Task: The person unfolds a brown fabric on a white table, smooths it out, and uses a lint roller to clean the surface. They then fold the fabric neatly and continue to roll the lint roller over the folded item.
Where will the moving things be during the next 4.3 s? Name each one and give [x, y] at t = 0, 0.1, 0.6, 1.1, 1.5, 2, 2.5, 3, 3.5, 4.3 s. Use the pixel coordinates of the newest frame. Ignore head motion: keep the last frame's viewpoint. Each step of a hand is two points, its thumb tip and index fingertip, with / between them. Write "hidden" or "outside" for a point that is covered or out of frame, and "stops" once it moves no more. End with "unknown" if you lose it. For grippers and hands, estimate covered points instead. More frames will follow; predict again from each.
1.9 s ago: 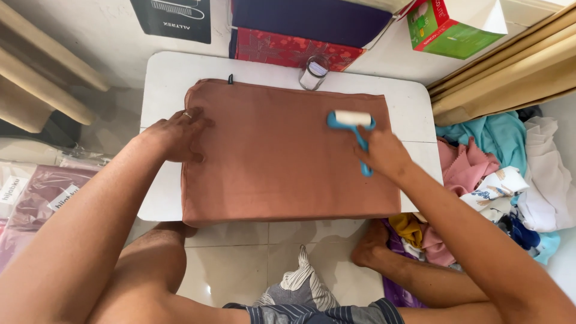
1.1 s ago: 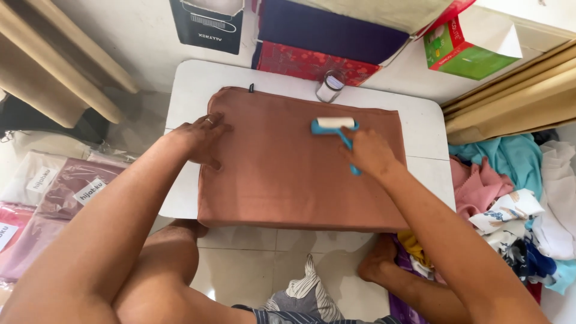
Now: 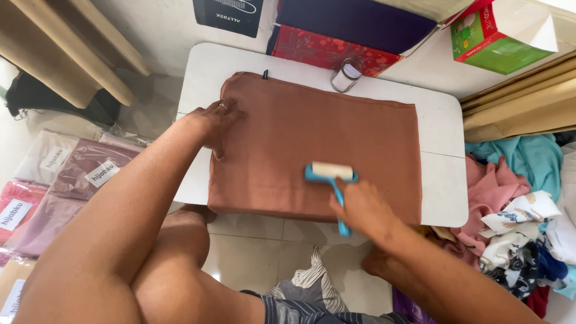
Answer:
blue-handled lint roller: [333, 181] [334, 146] [329, 140] [311, 205] [309, 106] [303, 185] [282, 139] [279, 125] [252, 210] [244, 124]
left hand: [215, 161]/[243, 116] [216, 161]/[244, 117] [226, 156]/[242, 118] [235, 137]/[235, 107] [229, 140]/[234, 110] [221, 137]/[229, 107] [219, 129]/[222, 107] [208, 121]/[219, 109] [206, 118]/[219, 108] [201, 104]/[209, 100]
right hand: [333, 197]/[339, 185] [333, 164]/[339, 151] [323, 164]/[333, 147] [313, 222]/[314, 206] [308, 126]/[313, 109] [303, 209]/[309, 186] [278, 157]/[285, 143] [274, 147]/[282, 127] [254, 235]/[257, 204] [235, 146]/[246, 126]

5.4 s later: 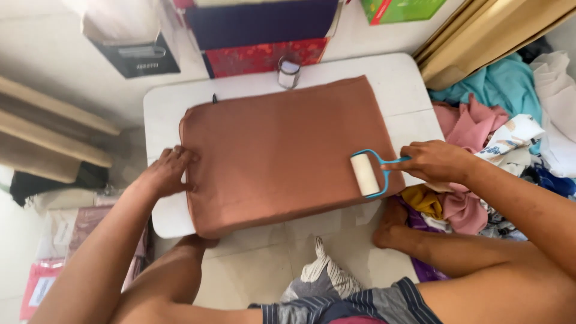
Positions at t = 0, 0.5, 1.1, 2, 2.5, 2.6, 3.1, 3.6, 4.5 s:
brown fabric: [290, 155] [290, 155] [290, 155] [299, 154] [297, 158] [299, 162] [302, 181] [303, 184] [306, 186]
blue-handled lint roller: [376, 171] [405, 21] outside outside hidden hidden hidden hidden hidden
left hand: [192, 190]/[192, 161] [171, 157]/[170, 156] [196, 123]/[200, 104] [208, 124]/[206, 115] [198, 139]/[199, 120] [193, 147]/[197, 136] [203, 219]/[203, 215] [217, 248]/[200, 234] [204, 181]/[206, 175]
right hand: [406, 169]/[388, 167] [455, 44]/[453, 20] [365, 20]/[388, 2] [358, 95]/[354, 88] [378, 109]/[382, 104] [384, 118]/[389, 113] [403, 181]/[396, 179] [404, 195]/[401, 181] [387, 147]/[387, 145]

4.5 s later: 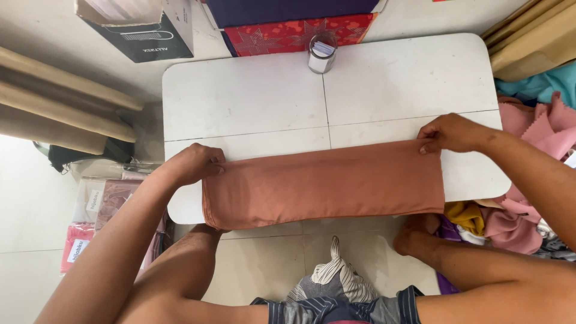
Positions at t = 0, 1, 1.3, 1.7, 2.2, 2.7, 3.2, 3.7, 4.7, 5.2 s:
brown fabric: [324, 184] [314, 144] [314, 150] [311, 148] [310, 149] [313, 151] [321, 151] [319, 152] [320, 158] [317, 141]
left hand: [216, 172]/[219, 165] [240, 143]/[238, 112] [245, 148]/[241, 116] [226, 160]/[223, 139] [210, 143]/[208, 147] [199, 153]/[207, 148] [206, 143]/[211, 136] [201, 166]/[205, 163] [249, 165]/[233, 118] [246, 162]/[242, 120]
right hand: [423, 152]/[424, 150] [378, 125]/[384, 87] [378, 134]/[380, 96] [402, 145]/[404, 119] [425, 129]/[426, 128] [434, 148]/[426, 144] [437, 146]/[433, 136] [438, 155]/[429, 147] [378, 131]/[384, 90] [377, 140]/[388, 98]

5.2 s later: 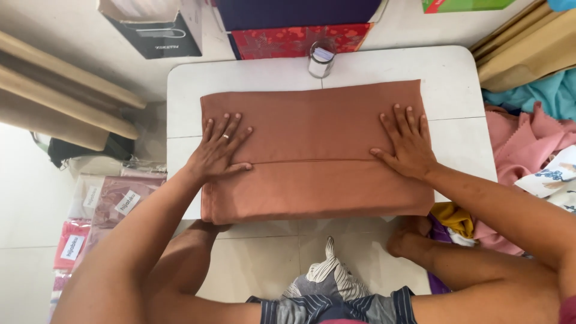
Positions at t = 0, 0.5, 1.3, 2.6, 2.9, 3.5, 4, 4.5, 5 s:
brown fabric: [317, 153] [318, 161] [311, 172] [311, 172] [311, 172] [311, 172] [311, 172] [311, 174] [316, 163]
blue-handled lint roller: hidden hidden outside outside [390, 79] outside outside stops
left hand: [250, 169]/[249, 130] [254, 172]/[252, 133] [252, 159]/[247, 125] [252, 173]/[242, 139] [256, 170]/[254, 149] [252, 158]/[249, 132] [281, 151]/[278, 131] [412, 109]/[429, 111] [427, 103]/[429, 106]
right hand: [373, 152]/[383, 114] [372, 152]/[378, 116] [364, 141]/[372, 104] outside [425, 97]/[430, 59] outside [478, 74]/[522, 65] [439, 167]/[438, 161] [437, 160]/[437, 163]

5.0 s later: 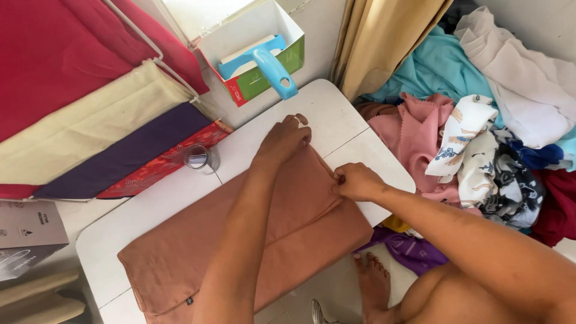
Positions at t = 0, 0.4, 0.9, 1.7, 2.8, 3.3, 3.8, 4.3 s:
brown fabric: [248, 236] [245, 236] [248, 241] [262, 247] [228, 275] stops
blue-handled lint roller: [261, 61] [261, 61] [261, 61] [261, 61] [200, 210] [252, 198] [274, 180] [294, 165]
left hand: [301, 143]/[305, 144] [297, 137]/[298, 141] [259, 189]/[258, 168] [192, 266]/[161, 246] [184, 268]/[178, 249] [186, 286]/[166, 250] [181, 287]/[166, 251] [181, 284]/[168, 250]
right hand: [334, 189]/[338, 189] [339, 189]/[337, 184] [300, 184]/[303, 159] [294, 207]/[290, 166] [221, 210]/[207, 191] [270, 193]/[255, 189] [295, 170]/[278, 170] [317, 156]/[299, 153]

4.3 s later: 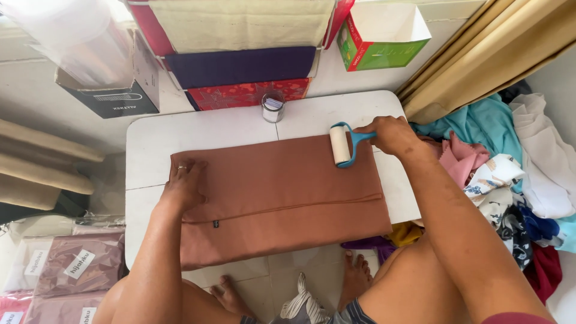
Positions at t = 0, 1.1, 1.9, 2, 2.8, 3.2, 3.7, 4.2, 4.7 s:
blue-handled lint roller: [348, 142] [369, 160] [382, 154] [357, 151] [370, 157] [381, 169] [384, 171] [385, 170] [317, 177]
left hand: [203, 200]/[202, 165] [205, 202]/[202, 168] [209, 197]/[206, 184] [205, 198]/[205, 185] [198, 203]/[204, 185] [200, 204]/[204, 185] [205, 201]/[205, 185] [204, 201]/[204, 186] [196, 207]/[200, 187]
right hand: [374, 142]/[360, 133] [388, 165]/[378, 153] [402, 156]/[390, 147] [381, 154]/[369, 150] [392, 167]/[380, 156] [401, 170]/[390, 162] [401, 166]/[394, 163] [400, 165]/[392, 161] [340, 180]/[329, 172]

